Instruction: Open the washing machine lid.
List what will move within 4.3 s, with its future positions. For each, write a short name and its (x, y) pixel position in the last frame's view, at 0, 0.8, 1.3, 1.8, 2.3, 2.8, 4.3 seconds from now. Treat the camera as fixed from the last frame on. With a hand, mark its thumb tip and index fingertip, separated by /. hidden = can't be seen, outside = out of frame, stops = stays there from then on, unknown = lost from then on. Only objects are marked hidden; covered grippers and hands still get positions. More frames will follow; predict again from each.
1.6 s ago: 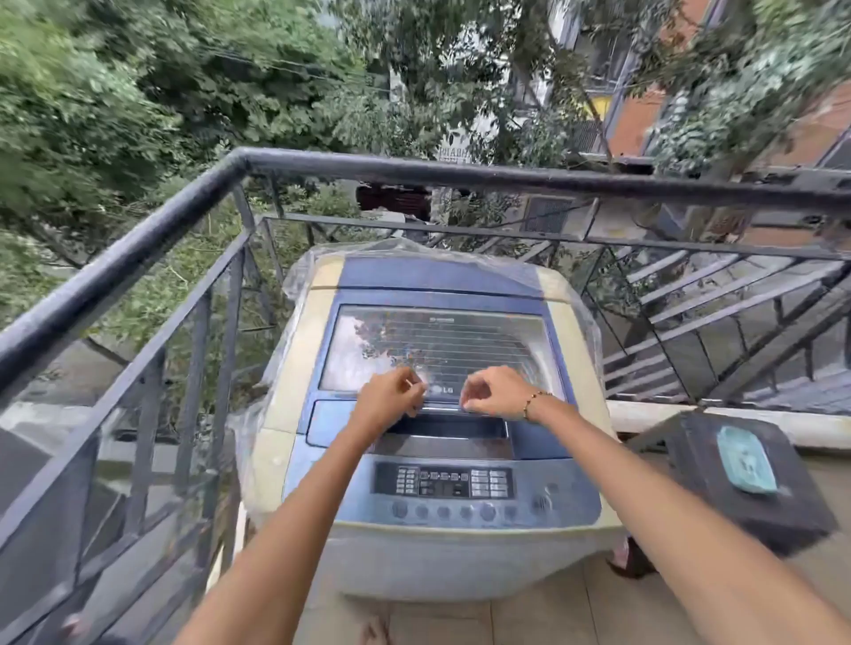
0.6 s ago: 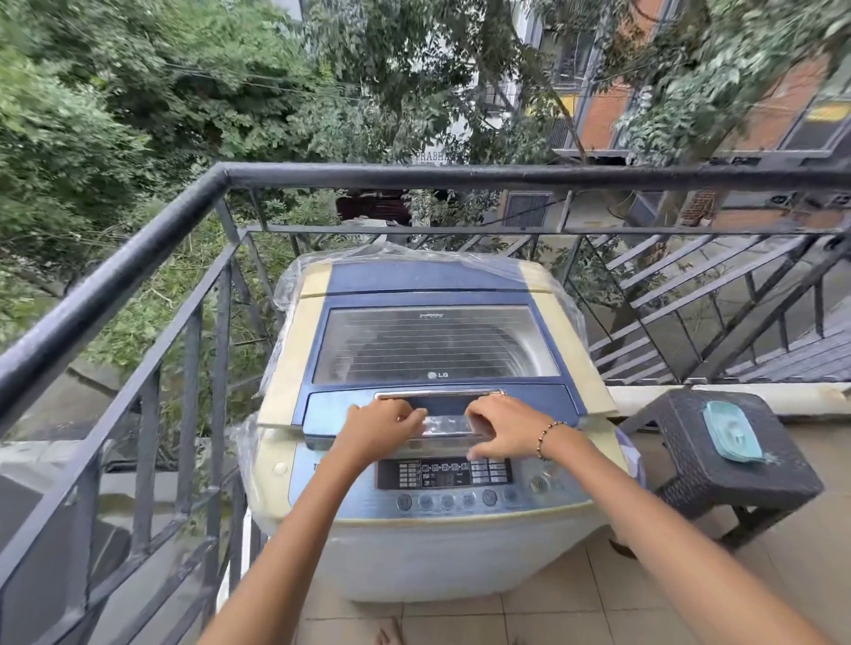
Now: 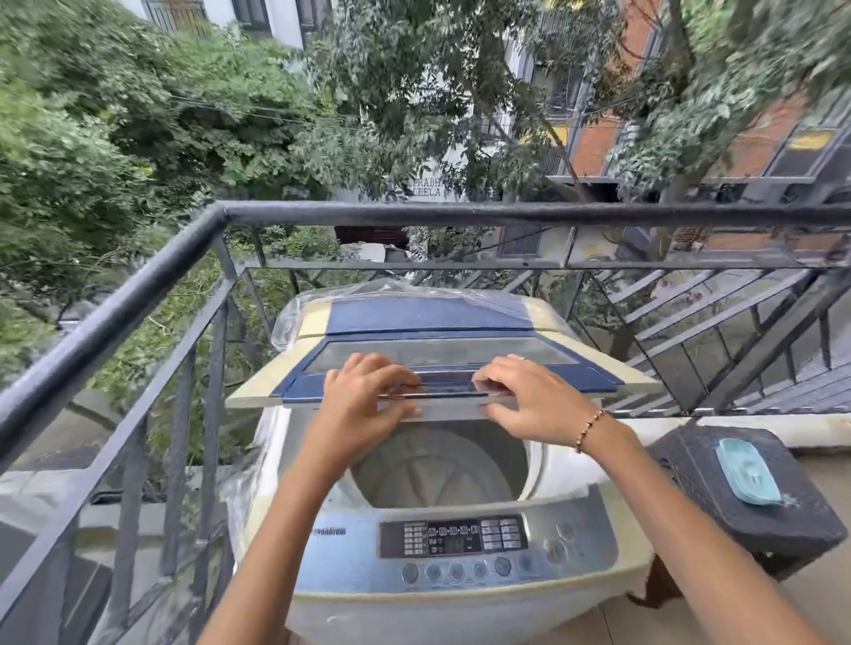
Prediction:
washing machine lid with window: (441, 359) (438, 290) (434, 266) (430, 265) (430, 266) (429, 268) (387, 274)
left hand: (423, 403)/(418, 379) (392, 240)/(394, 233) (393, 193)/(382, 174) (381, 192)/(383, 164) (388, 193)/(383, 167) (389, 197)/(383, 169) (591, 373)/(580, 363)
right hand: (489, 404)/(485, 395) (500, 263)/(505, 234) (488, 204)/(484, 184) (485, 188)/(480, 166) (489, 189)/(479, 165) (484, 200)/(485, 173) (669, 378)/(655, 375)

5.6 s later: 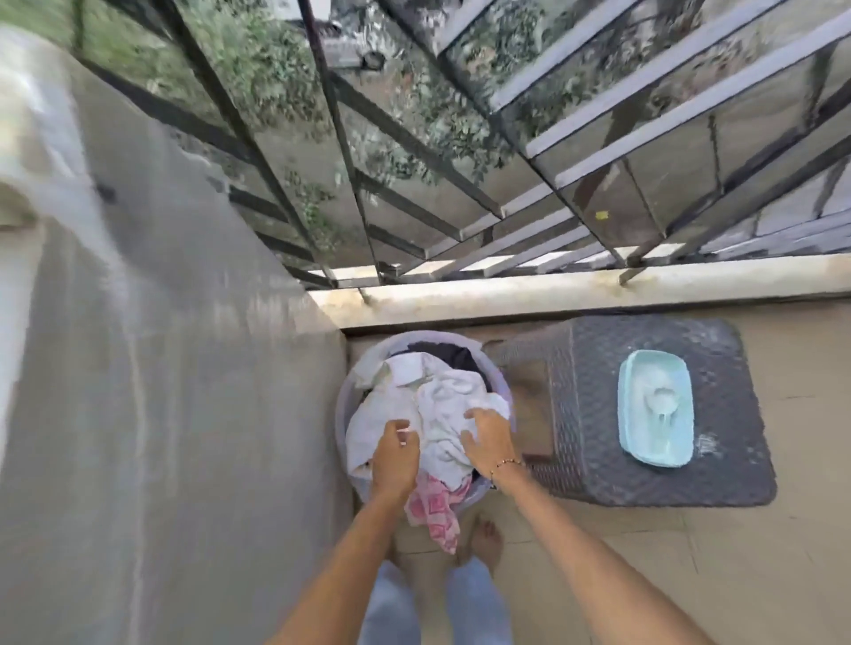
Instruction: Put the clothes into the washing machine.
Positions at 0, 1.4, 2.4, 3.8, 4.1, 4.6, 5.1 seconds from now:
white towel: (432, 406) (431, 425) hidden hidden hidden hidden hidden
pink patterned cloth: (435, 508) (435, 508) (435, 508) (435, 508) (435, 508) (435, 508) (453, 422)
white garment: (364, 446) (364, 446) (364, 446) (364, 446) (364, 446) (413, 412) (381, 401)
left hand: (407, 434)/(405, 423) (393, 381)/(413, 390) unknown
right hand: (462, 430)/(465, 415) (446, 408)/(453, 335) unknown

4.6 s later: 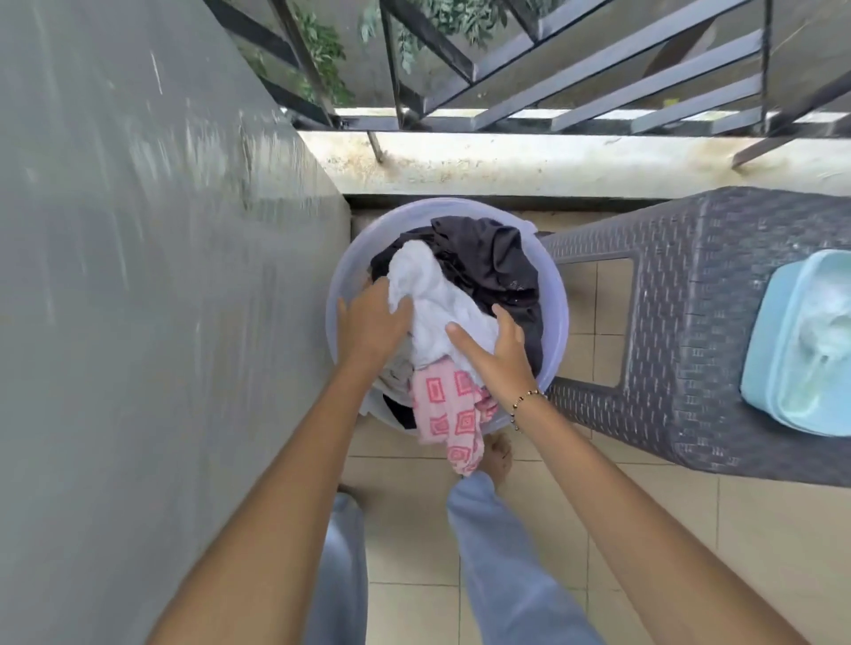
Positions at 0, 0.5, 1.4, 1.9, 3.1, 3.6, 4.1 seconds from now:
pink patterned cloth: (449, 410) (483, 327) (453, 339) (420, 187) outside outside outside
white garment: (432, 309) (387, 287) (407, 403) stops
left hand: (401, 291)/(396, 298) (326, 217)/(367, 230) (415, 294)/(431, 291) unknown
right hand: (449, 326)/(491, 301) (446, 347)/(518, 295) (437, 327)/(480, 290) unknown

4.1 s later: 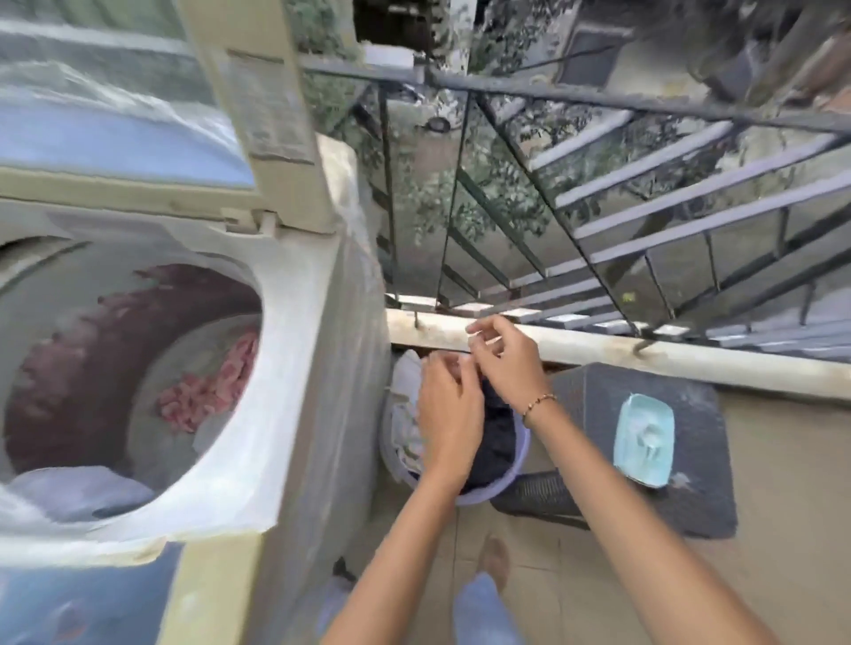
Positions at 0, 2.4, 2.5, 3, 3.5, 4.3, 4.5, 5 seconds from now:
white garment: (406, 406) (396, 355) (360, 344) (80, 392) (42, 289) (186, 397) stops
left hand: (469, 353)/(468, 364) (290, 313)/(287, 292) (210, 305)/(193, 288) outside outside (19, 321)/(56, 321) (11, 324)/(48, 325) (52, 368)/(85, 362)
right hand: (478, 341)/(469, 335) (417, 387)/(410, 354) (386, 348)/(382, 330) outside outside (116, 349)/(169, 337) (113, 354)/(166, 346) (149, 385)/(174, 358)

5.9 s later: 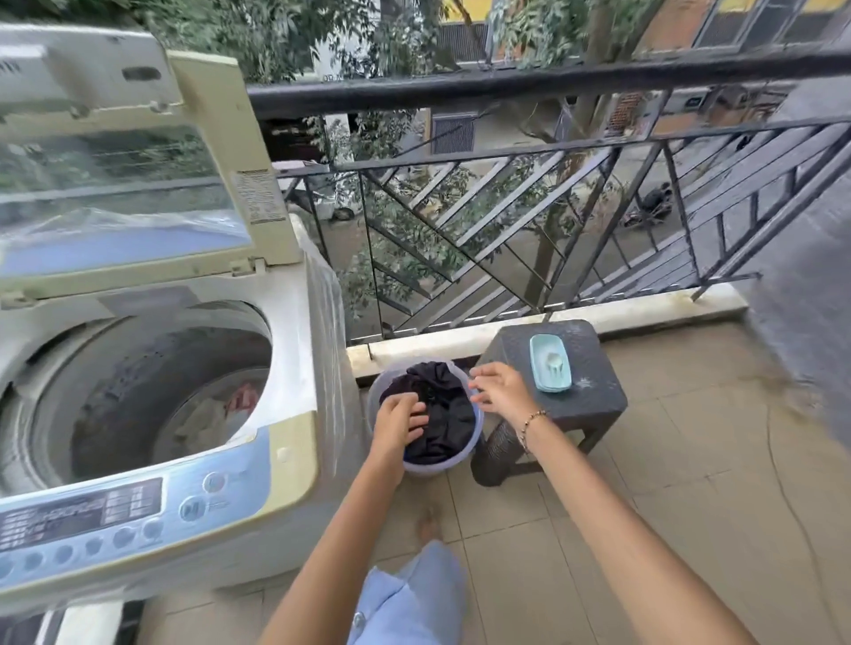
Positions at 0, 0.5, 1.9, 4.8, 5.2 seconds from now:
black garment: (436, 410) (436, 410) (425, 396) (412, 378) (436, 367)
left hand: (415, 395)/(420, 398) (414, 374)/(419, 375) (436, 408)/(402, 412) (385, 390)/(396, 393) (421, 343)/(401, 349)
right hand: (478, 378)/(472, 377) (463, 359)/(458, 359) (430, 389)/(429, 382) (421, 381)/(426, 368) (443, 361)/(449, 355)

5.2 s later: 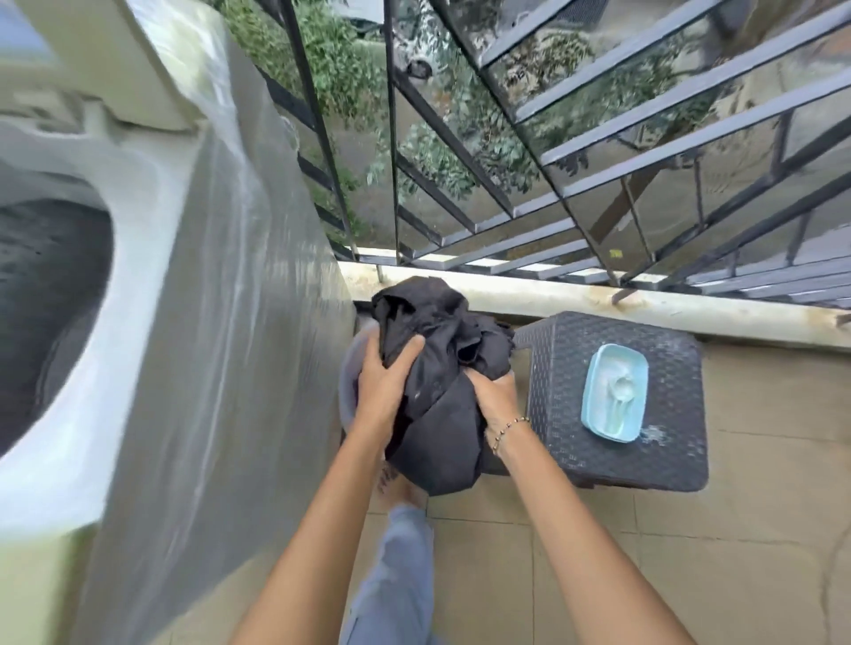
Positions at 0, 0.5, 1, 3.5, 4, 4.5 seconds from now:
black garment: (436, 379) (459, 360) (387, 271) outside outside outside
left hand: (422, 336)/(393, 324) (357, 277)/(373, 288) (108, 137)/(216, 118) outside outside outside
right hand: (453, 363)/(468, 349) (500, 305)/(488, 302) (456, 63)/(493, 81) outside outside/(13, 266) outside

